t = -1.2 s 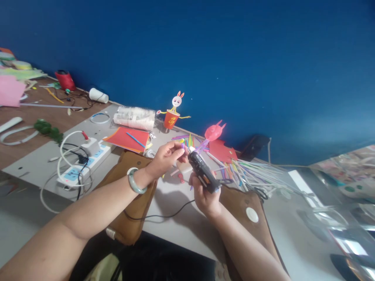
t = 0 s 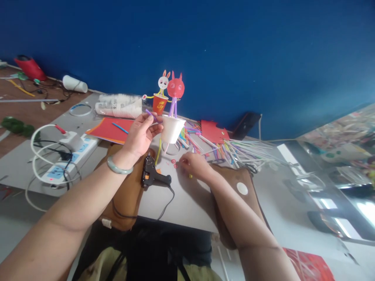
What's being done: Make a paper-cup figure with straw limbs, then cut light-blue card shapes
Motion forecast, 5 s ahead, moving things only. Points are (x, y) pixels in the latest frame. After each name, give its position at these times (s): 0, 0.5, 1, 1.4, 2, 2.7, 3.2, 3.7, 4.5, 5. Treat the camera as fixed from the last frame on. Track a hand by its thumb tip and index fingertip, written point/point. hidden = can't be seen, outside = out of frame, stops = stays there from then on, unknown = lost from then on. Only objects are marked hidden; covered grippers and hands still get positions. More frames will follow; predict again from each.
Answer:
white paper-cup figure with red head and purple straw limbs: (172, 128) (173, 130) (172, 130) (173, 132) (175, 142) stops
small red paper hand cutout: (175, 165) (173, 163) (172, 161) (172, 164) (156, 124) (150, 117) stops
left hand: (154, 114)/(154, 115) (157, 115)/(156, 117) (157, 117)/(157, 117) (160, 119)/(160, 121) (167, 125)/(167, 127) stops
right hand: (182, 162)/(180, 164) (177, 164)/(176, 165) (176, 164)/(177, 167) (179, 162)/(179, 163) (170, 127)/(171, 126) (160, 116)/(165, 104) (164, 115)/(169, 115) (164, 118)/(167, 119) (161, 119)/(167, 121) (161, 119)/(169, 119)

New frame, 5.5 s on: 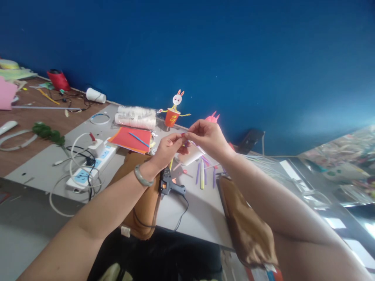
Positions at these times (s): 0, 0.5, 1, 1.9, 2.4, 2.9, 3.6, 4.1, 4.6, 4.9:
white paper-cup figure with red head and purple straw limbs: (192, 155) (192, 154) (190, 149) (188, 141) (188, 142) (188, 134) (172, 139) stops
small red paper hand cutout: (184, 135) (183, 134) (177, 131) (174, 127) (174, 127) (168, 118) (151, 126) (161, 116) (159, 119) (154, 125)
left hand: (188, 136)/(187, 141) (188, 136)/(187, 139) (184, 134)/(181, 134) (177, 129)/(174, 128) (178, 129)/(174, 128) (178, 132)/(171, 127) (182, 147)/(194, 139) (182, 149)/(189, 147) stops
right hand: (185, 134)/(191, 134) (184, 133)/(190, 133) (210, 122)/(216, 126) (184, 168)/(184, 166) (200, 144)/(201, 142) (201, 138)/(202, 138) (185, 145)/(185, 144) (184, 148)/(186, 148) stops

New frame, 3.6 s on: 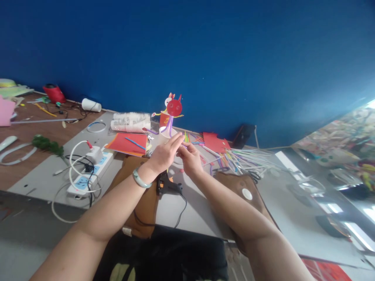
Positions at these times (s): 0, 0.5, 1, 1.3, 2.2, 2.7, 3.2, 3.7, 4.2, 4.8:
black hot glue gun: (166, 185) (166, 185) (166, 185) (166, 185) (165, 182) (176, 173) (199, 165) stops
white paper-cup figure with red head and purple straw limbs: (166, 140) (165, 139) (167, 139) (165, 139) (162, 136) (160, 134) (170, 143) stops
small red paper hand cutout: (145, 130) (153, 119) (152, 122) (148, 128) hidden hidden hidden hidden hidden hidden
left hand: (176, 147)/(186, 138) (176, 148)/(183, 147) (176, 148)/(181, 145) (176, 147)/(180, 146) (174, 143)/(176, 142) (172, 139)/(172, 138) (179, 146)/(179, 146) (183, 150)/(183, 149) stops
right hand: (178, 145)/(179, 144) (178, 148)/(180, 148) (179, 146)/(181, 146) (179, 146)/(181, 147) (173, 191)/(171, 180) (180, 182)/(180, 177) (191, 170)/(190, 166) (191, 169)/(191, 167) stops

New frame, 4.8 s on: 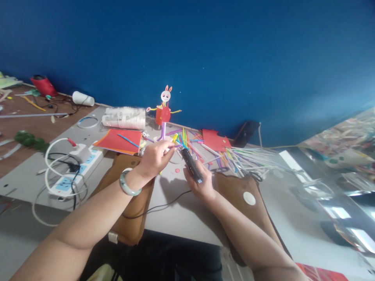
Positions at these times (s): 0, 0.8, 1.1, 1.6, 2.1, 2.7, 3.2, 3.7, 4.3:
black hot glue gun: (192, 165) (192, 165) (192, 165) (191, 167) (192, 167) (171, 186) stops
white paper-cup figure with red head and purple straw limbs: (162, 140) (162, 140) (161, 140) (161, 140) (158, 135) (158, 133) (172, 140) (163, 138) (162, 138)
left hand: (176, 149)/(175, 147) (177, 149)/(175, 148) (176, 149)/(176, 149) (175, 148)/(175, 148) (172, 146)/(172, 147) (169, 144)/(170, 145) (181, 157)/(182, 156) (178, 150)/(179, 148) (171, 145)/(171, 143)
right hand: (185, 168)/(187, 169) (185, 169)/(187, 170) (185, 168)/(187, 170) (184, 169)/(187, 170) (184, 169)/(187, 167) (176, 193)/(176, 182) unknown

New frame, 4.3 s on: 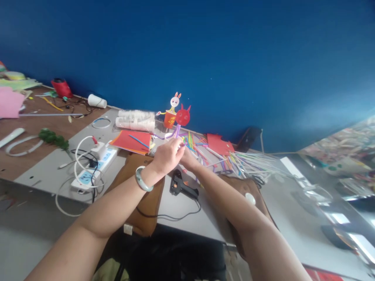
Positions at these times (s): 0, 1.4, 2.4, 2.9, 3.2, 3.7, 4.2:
left hand: (182, 146)/(182, 145) (186, 149)/(183, 149) (189, 152)/(185, 153) (189, 153)/(185, 154) (189, 153)/(185, 155) (186, 154)/(187, 152) (184, 150)/(186, 149)
right hand: (168, 153)/(170, 152) (194, 152)/(195, 153) (193, 152)/(194, 152) (193, 151)/(193, 151) (192, 152)/(192, 152) (194, 150)/(194, 152) (194, 150)/(194, 148)

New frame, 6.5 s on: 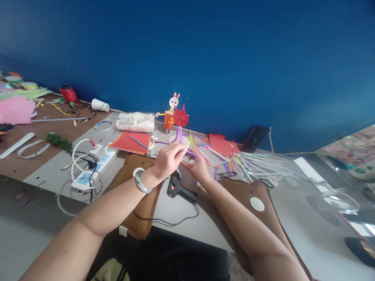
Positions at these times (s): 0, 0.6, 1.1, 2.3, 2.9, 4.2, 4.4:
white paper-cup figure with red head and purple straw limbs: (179, 143) (196, 141) (189, 145) (187, 147) stops
small red paper hand cutout: hidden (178, 147) (166, 138) (165, 140) (165, 142) stops
left hand: (185, 150)/(186, 150) (185, 152)/(182, 150) (190, 152)/(189, 146) (190, 152)/(188, 147) (192, 153)/(190, 153) stops
right hand: (178, 159)/(181, 149) (193, 148)/(191, 149) (187, 154)/(184, 150) (199, 145)/(200, 151) (199, 145)/(202, 152) stops

